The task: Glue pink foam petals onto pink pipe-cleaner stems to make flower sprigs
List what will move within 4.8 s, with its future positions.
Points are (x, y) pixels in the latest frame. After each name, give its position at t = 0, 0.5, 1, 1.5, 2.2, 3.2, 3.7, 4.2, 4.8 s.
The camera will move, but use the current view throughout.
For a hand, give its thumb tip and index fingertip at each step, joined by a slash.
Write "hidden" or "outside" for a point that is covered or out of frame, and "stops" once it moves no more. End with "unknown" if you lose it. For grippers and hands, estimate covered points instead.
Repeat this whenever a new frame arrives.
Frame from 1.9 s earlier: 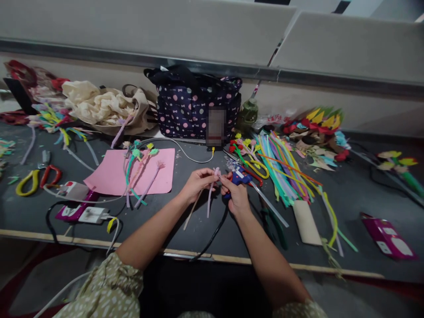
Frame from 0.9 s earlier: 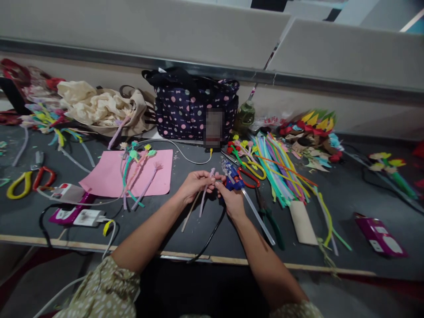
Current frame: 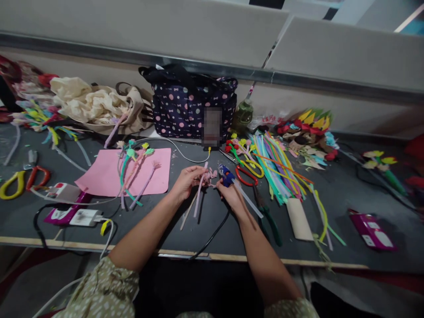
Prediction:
blue hot glue gun: (226, 177) (231, 177) (241, 175) (246, 177) (243, 177) (247, 174) (241, 176) (229, 179) (226, 180)
right hand: (217, 182)/(220, 182) (218, 178)/(221, 179) (229, 172)/(231, 175) (234, 172)/(235, 174) (229, 174)/(231, 176) (235, 172)/(237, 174) (228, 174)/(231, 176) (218, 180)/(215, 188) (215, 182)/(213, 191)

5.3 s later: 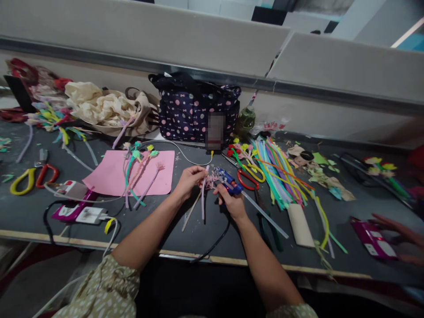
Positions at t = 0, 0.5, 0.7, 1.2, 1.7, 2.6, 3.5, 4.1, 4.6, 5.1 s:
blue hot glue gun: (229, 183) (229, 183) (229, 183) (229, 182) (235, 201) outside outside outside outside outside
pink pipe-cleaner stem: (203, 192) (202, 192) (202, 193) (203, 192) (192, 206) outside outside outside outside outside
left hand: (211, 172)/(207, 174) (211, 173)/(208, 175) (211, 173)/(208, 175) (210, 174)/(208, 174) (198, 187)/(195, 185) outside outside outside outside outside
right hand: (218, 184)/(216, 193) (218, 184)/(216, 192) (218, 184)/(216, 192) (217, 184)/(216, 190) (219, 199)/(216, 207) outside outside outside outside outside

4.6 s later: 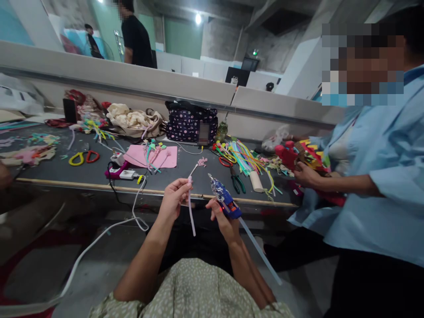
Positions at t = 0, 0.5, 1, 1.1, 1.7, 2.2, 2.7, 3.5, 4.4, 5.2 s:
blue hot glue gun: (226, 200) (223, 199) (222, 197) (221, 197) (214, 202) (214, 202) (213, 202) (211, 203) (218, 159) (206, 157)
pink pipe-cleaner stem: (190, 206) (190, 206) (190, 206) (190, 206) (190, 208) (190, 209) (190, 208) (190, 207) (181, 164) (187, 160)
left hand: (192, 184)/(190, 183) (192, 183)/(190, 183) (193, 184)/(190, 183) (193, 184)/(190, 184) (194, 186)/(193, 186) (193, 187)/(193, 187) (194, 187)/(193, 187) (193, 186)/(192, 186) (184, 150)/(183, 151) (191, 149)/(190, 151)
right hand: (212, 202)/(210, 206) (210, 202)/(208, 205) (209, 201)/(207, 204) (208, 200)/(206, 203) (201, 206)/(200, 206) (200, 205)/(201, 204) (199, 206)/(202, 206) (198, 207)/(200, 206) (210, 163)/(213, 162) (205, 163)/(209, 160)

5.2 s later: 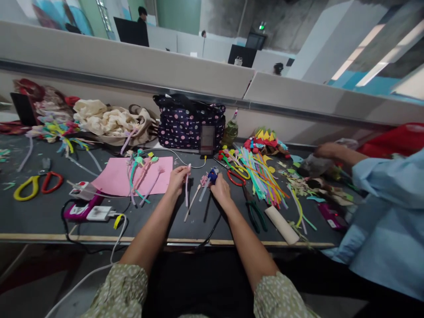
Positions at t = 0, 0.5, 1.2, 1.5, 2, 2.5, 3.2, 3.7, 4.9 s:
blue hot glue gun: (213, 175) (214, 173) (228, 170) (225, 172) (222, 174) stops
pink pipe-cleaner stem: (187, 185) (187, 186) (189, 188) (189, 189) (194, 190) (197, 189) stops
left hand: (192, 169)/(190, 169) (194, 170)/(191, 170) (197, 171)/(195, 171) (198, 171)/(196, 171) (202, 173)/(199, 174) (203, 174)/(201, 175) stops
right hand: (211, 184)/(216, 179) (212, 181)/(214, 177) (217, 171)/(218, 170) (213, 173)/(216, 174) (210, 175)/(211, 175) stops

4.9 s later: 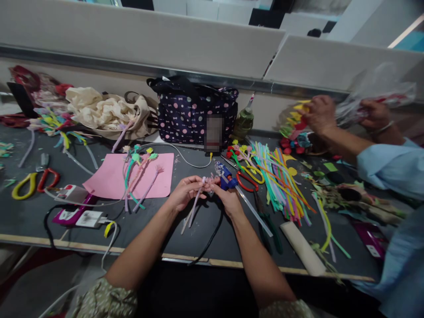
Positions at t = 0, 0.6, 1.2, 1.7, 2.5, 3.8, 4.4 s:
blue hot glue gun: (226, 178) (233, 179) (232, 179) (231, 179) (230, 179) (228, 181) (236, 179)
pink pipe-cleaner stem: (196, 201) (190, 206) (190, 206) (189, 207) (188, 206) (188, 206) (193, 204)
left hand: (204, 184)/(203, 184) (208, 189)/(205, 191) (209, 190)/(205, 192) (209, 190)/(205, 192) (209, 191)/(205, 192) (208, 192)/(205, 193) (206, 185)/(205, 187)
right hand: (212, 184)/(215, 183) (218, 181)/(222, 180) (217, 181)/(218, 181) (216, 181)/(218, 182) (216, 182)/(217, 181) (215, 182)/(217, 182) (220, 179)/(222, 179)

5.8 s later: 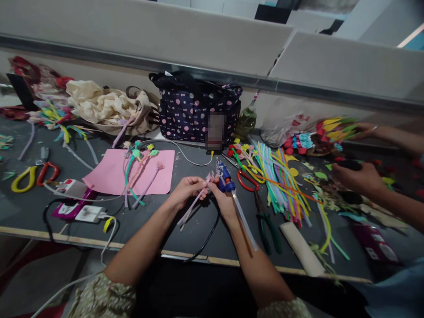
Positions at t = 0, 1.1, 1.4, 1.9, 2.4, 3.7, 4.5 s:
blue hot glue gun: (225, 180) (227, 179) (226, 180) (218, 184) stops
pink pipe-cleaner stem: (195, 201) (195, 198) (191, 193) stops
left hand: (208, 183)/(206, 187) (207, 182)/(206, 184) (201, 176)/(199, 179) (196, 173)/(196, 172) stops
right hand: (210, 183)/(213, 180) (213, 181)/(214, 180) (214, 182)/(212, 183) (207, 188)/(206, 189) (206, 188)/(206, 191) (205, 189)/(208, 194) (203, 190)/(205, 191)

